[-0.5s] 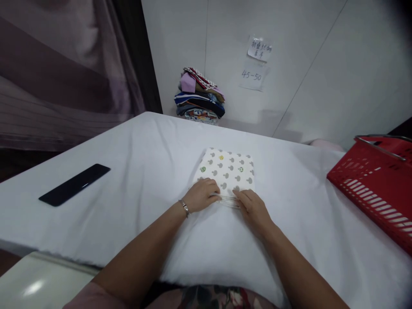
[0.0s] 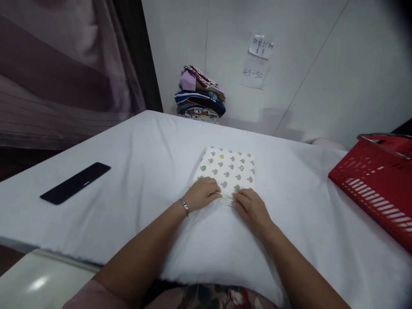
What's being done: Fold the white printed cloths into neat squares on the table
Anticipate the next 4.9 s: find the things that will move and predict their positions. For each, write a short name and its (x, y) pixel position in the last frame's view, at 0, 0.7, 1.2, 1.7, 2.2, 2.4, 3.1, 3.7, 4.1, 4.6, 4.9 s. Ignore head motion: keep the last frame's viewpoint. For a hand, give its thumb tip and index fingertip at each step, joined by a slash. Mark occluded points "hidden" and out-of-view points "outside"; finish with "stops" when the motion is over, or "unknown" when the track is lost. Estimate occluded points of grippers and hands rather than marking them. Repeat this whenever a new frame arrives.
left hand: (222, 195)/(220, 195) (221, 198)/(220, 195) (221, 195)/(218, 197) (221, 198)/(219, 198) (199, 191)/(200, 190) (192, 192)/(195, 189) (190, 193)/(194, 191) (197, 190)/(200, 190) (198, 187)/(198, 192) (200, 194)/(198, 197) (201, 187)/(193, 193)

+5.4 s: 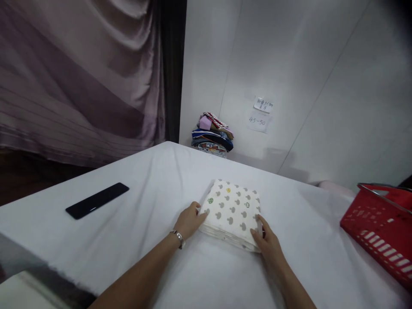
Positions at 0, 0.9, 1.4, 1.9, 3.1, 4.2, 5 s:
white cloth with mushroom print: (232, 214) (239, 220) (238, 219) (238, 218) (235, 221) (236, 218) (224, 208)
left hand: (207, 213)/(201, 211) (220, 243)/(210, 246) (205, 216)/(202, 220) (209, 191)/(216, 185) (228, 202)/(225, 191) (219, 201)/(211, 192) (204, 197)/(199, 193)
right hand: (256, 229)/(259, 215) (217, 207)/(219, 191) (210, 214)/(213, 202) (206, 265)/(202, 233) (242, 200)/(245, 189) (258, 213)/(261, 203) (257, 211)/(255, 207)

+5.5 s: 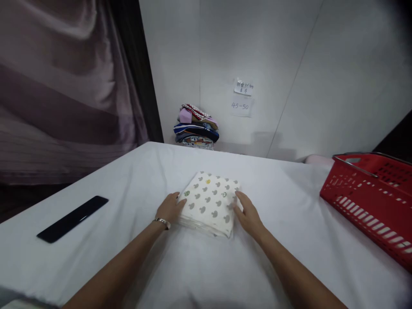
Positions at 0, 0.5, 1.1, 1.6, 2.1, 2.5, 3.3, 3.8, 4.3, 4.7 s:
left hand: (185, 199)/(182, 195) (191, 218)/(194, 210) (194, 222)/(197, 220) (194, 221)/(196, 222) (195, 219)/(195, 223) (194, 218)/(194, 222) (189, 224)/(193, 221) (188, 224)/(189, 225) (194, 213)/(194, 201) (192, 215)/(193, 202)
right hand: (233, 206)/(233, 193) (220, 232)/(214, 221) (215, 227)/(211, 226) (214, 227)/(210, 227) (212, 228)/(211, 229) (213, 227)/(212, 229) (212, 232)/(208, 228) (214, 235)/(208, 228) (217, 238)/(206, 230) (200, 231)/(195, 213)

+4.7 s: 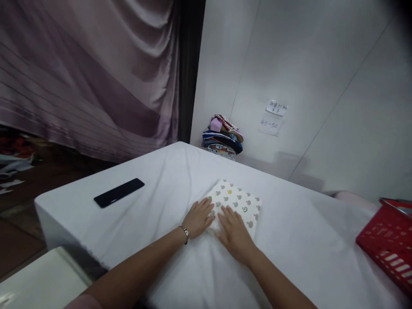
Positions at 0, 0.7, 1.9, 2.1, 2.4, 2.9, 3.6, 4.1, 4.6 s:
white cloth with mushroom print: (231, 211) (231, 215) (227, 197) (240, 163) (228, 213) stops
left hand: (213, 217)/(215, 206) (216, 211)/(215, 199) (213, 185)/(210, 181) (214, 173)/(216, 165) (204, 236)/(215, 229) (205, 238)/(208, 230) (203, 208)/(201, 209) (205, 203)/(201, 204) (206, 200)/(200, 204)
right hand: (220, 236)/(218, 217) (237, 206)/(240, 197) (239, 172)/(237, 169) (257, 169)/(259, 159) (265, 234)/(259, 225) (261, 244)/(255, 231) (261, 247)/(255, 236) stops

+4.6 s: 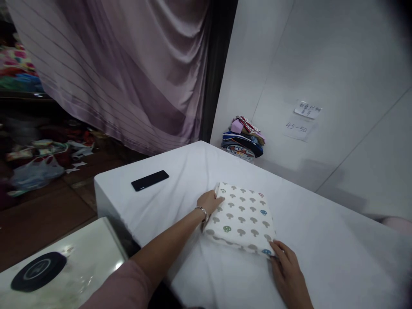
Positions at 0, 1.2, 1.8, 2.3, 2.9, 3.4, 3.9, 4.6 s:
white cloth with mushroom print: (241, 217) (241, 218) (239, 216) (237, 216) (234, 217) (233, 218) (237, 216) (256, 220)
left hand: (222, 198)/(216, 201) (226, 194)/(227, 187) (225, 198)/(224, 190) (223, 197)/(222, 189) (225, 196)/(224, 188) (232, 194)/(228, 185) (232, 194)/(228, 185) (232, 207)/(232, 201)
right hand: (273, 259)/(270, 244) (274, 259)/(270, 243) (264, 226)/(260, 215) (250, 205)/(253, 196) (239, 200)/(243, 192) (240, 200)/(245, 191) (261, 222)/(269, 213) (282, 216)/(279, 209)

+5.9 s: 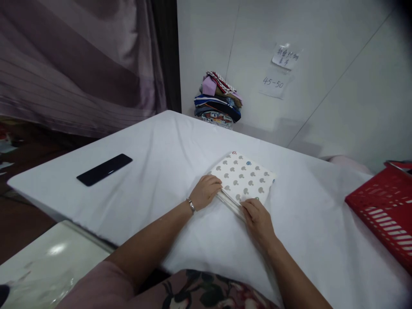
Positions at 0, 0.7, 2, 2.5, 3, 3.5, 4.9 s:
left hand: (220, 188)/(223, 189) (225, 198)/(226, 199) (228, 199)/(230, 202) (222, 195)/(228, 195) (207, 185)/(214, 182) (205, 182)/(212, 182) (219, 201)/(227, 199)

